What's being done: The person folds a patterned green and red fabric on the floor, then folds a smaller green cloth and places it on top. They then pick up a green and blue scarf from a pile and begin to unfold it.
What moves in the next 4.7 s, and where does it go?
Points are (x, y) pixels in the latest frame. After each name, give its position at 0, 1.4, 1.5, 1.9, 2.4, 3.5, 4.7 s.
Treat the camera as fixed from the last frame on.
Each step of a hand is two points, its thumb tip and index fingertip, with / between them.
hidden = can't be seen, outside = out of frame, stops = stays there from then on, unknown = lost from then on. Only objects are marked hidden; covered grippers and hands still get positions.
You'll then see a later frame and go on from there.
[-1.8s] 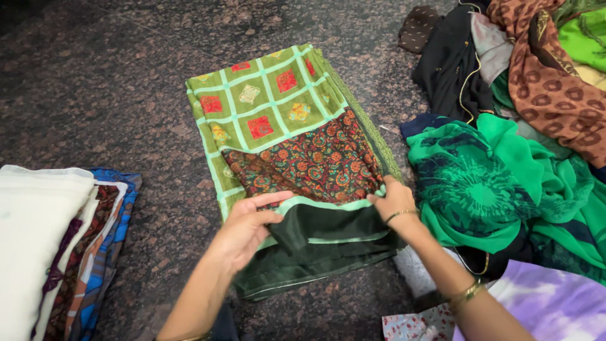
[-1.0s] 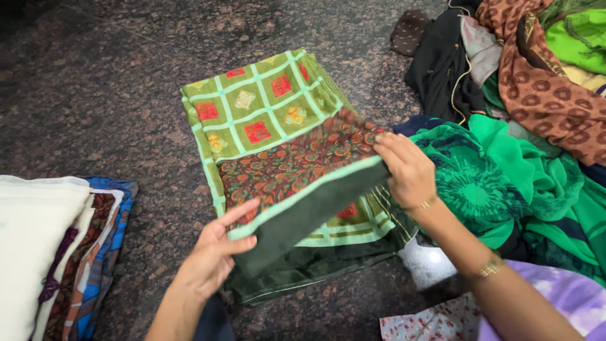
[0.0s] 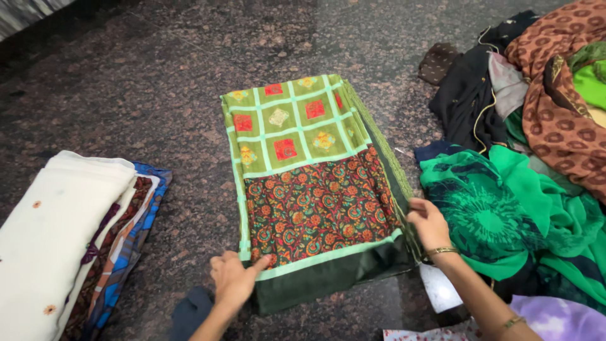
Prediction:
green and red checked saree: (312, 189) (309, 191) (306, 183) (301, 174) (300, 172) (306, 168) (308, 170)
left hand: (267, 259)/(235, 258) (251, 240)/(265, 235) (236, 225)/(249, 224) (279, 249)/(280, 241) (291, 253)/(296, 226) (261, 261)/(277, 228) (263, 252)/(269, 253)
right hand: (403, 211)/(406, 197) (399, 198)/(389, 206) (407, 184)/(382, 196) (328, 264)/(330, 241) (389, 187)/(384, 169) (403, 218)/(401, 203) (383, 221)/(384, 216)

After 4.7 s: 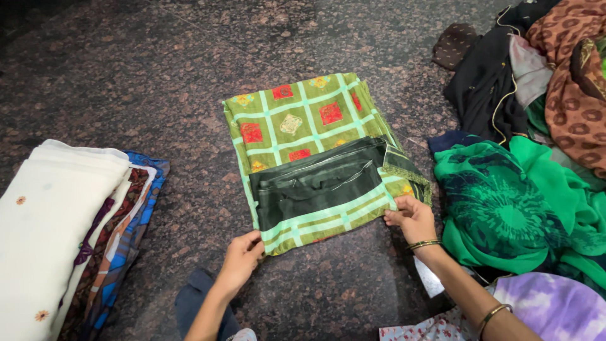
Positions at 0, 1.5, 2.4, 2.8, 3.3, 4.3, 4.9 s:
green and red checked saree: (317, 164) (317, 176) (317, 176) (323, 184) (323, 176) (422, 155) (422, 155)
left hand: (265, 243)/(271, 244) (284, 262)/(296, 234) (293, 238)/(293, 198) (282, 227)/(279, 205) (266, 191)/(275, 164) (378, 155)/(403, 116) (452, 158)/(479, 123)
right hand: (387, 212)/(388, 206) (349, 247)/(333, 221) (375, 234)/(363, 185) (376, 223)/(375, 195) (373, 180)/(374, 155) (557, 150)/(583, 125) (593, 141)/outside

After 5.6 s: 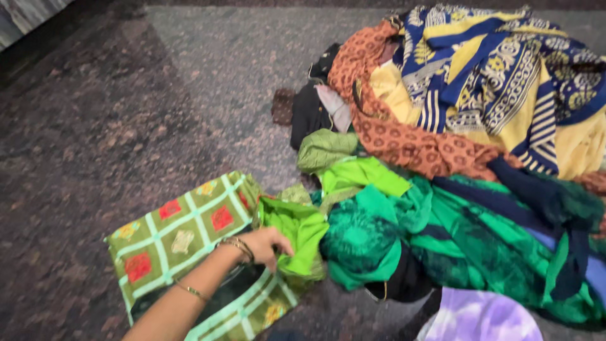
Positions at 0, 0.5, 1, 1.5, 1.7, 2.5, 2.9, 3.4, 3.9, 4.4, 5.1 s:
small olive and lime green blouse: (322, 194) (327, 205) (301, 208) (312, 177) (348, 149) (291, 201) (293, 227) (238, 215) (319, 246) (298, 254) (287, 253)
left hand: (282, 261)/(296, 248) (280, 224)/(287, 203) (237, 197)/(205, 204) (208, 177)/(175, 194) (213, 182)/(191, 181) (243, 199)/(232, 209) (240, 261)/(243, 245) (67, 247)/(93, 223) (223, 231)/(215, 211) (322, 217)/(327, 206) (347, 233)/(350, 223)
right hand: outside/(495, 300) outside/(490, 331) (345, 189)/(340, 176) (423, 138)/(421, 131) (484, 92)/(477, 86) (366, 206)/(367, 194) (310, 185)/(291, 175) (389, 170)/(383, 160) (399, 208)/(394, 200) (369, 228)/(380, 222) (352, 227)/(349, 214)

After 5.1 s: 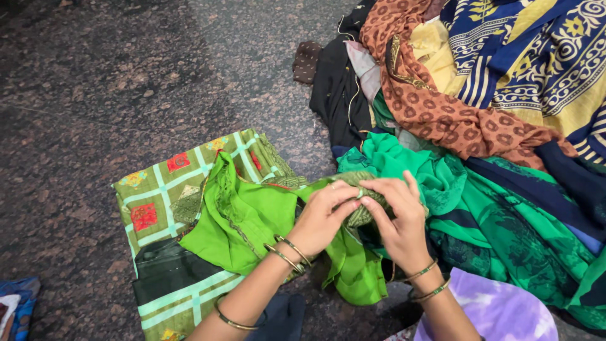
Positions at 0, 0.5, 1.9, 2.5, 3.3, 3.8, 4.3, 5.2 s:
small olive and lime green blouse: (294, 218) (306, 221) (326, 230) (359, 110) (378, 132) (348, 147) (358, 158) (406, 149)
left hand: (359, 206)/(363, 196) (231, 180)/(226, 163) (295, 153)/(295, 147) (279, 6)/(269, 1) (286, 1)/outside (345, 50)/(336, 70) (375, 85)/(374, 76) (361, 176)/(371, 133)
right hand: (366, 200)/(365, 186) (392, 188)/(394, 183) (388, 186)/(389, 184) (465, 86)/(454, 48) (457, 91)/(465, 33) (386, 100)/(398, 53) (394, 89)/(404, 57) (482, 53)/(512, 39)

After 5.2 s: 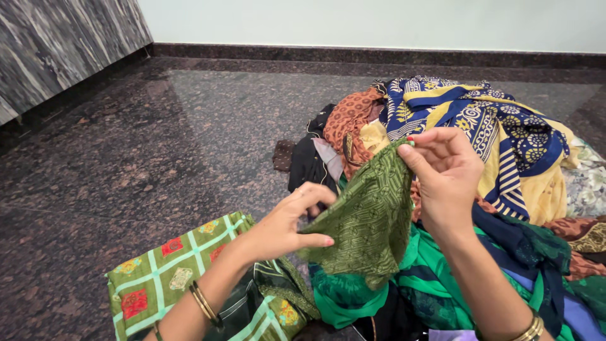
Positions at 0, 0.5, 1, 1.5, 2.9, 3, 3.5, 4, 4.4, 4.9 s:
small olive and lime green blouse: (365, 218) (364, 223) (345, 195) (363, 182) (360, 273) (356, 274) (363, 259) (370, 258) (350, 272) (339, 256)
left hand: (333, 244)/(337, 208) (342, 230)/(335, 219) (288, 141)/(284, 135) (279, 207)/(289, 198) (309, 299)/(342, 261) (310, 290)/(330, 241) (331, 281)/(340, 240) (342, 277)/(347, 257) (326, 283)/(311, 268) (335, 276)/(330, 267)
right hand: (400, 148)/(416, 139) (398, 154)/(413, 140) (402, 134)/(415, 122) (405, 232)/(404, 209) outside/(366, 339) outside (410, 294)/(404, 280) (424, 270)/(415, 253) (386, 312)/(391, 302) (357, 275)/(362, 242)

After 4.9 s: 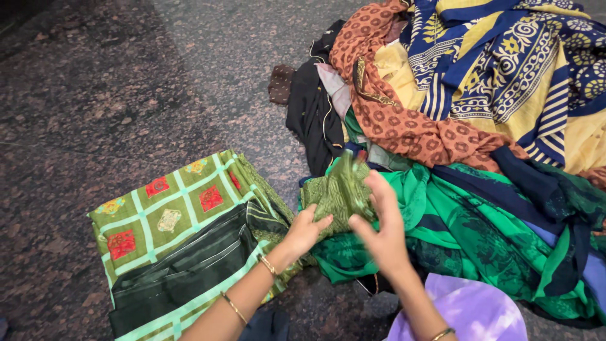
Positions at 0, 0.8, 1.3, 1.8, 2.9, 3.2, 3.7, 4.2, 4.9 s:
green and red checked saree: (189, 246) (189, 246) (189, 246) (189, 246) (192, 252) (201, 255) (208, 233) (220, 263) (126, 264)
small olive and lime green blouse: (339, 197) (321, 143) (236, 214) (238, 267) (233, 263) hidden hidden hidden hidden
green and navy floral scarf: (454, 227) (392, 215) (380, 210) (378, 204) (360, 193) stops
left hand: (334, 218)/(329, 208) (214, 246)/(225, 248) (157, 255)/(204, 254) (211, 280)/(181, 251) (211, 321)/(220, 280) (193, 288)/(215, 278) (175, 223)/(185, 205) (209, 269)/(203, 248) (141, 296)/(125, 261)
right hand: (358, 219)/(365, 185) (335, 133)/(328, 126) (247, 249)/(228, 228) (310, 214)/(308, 192) (272, 279)/(249, 271) (279, 252)/(263, 259) (238, 197)/(231, 183) (270, 225)/(268, 217) (221, 202)/(204, 192)

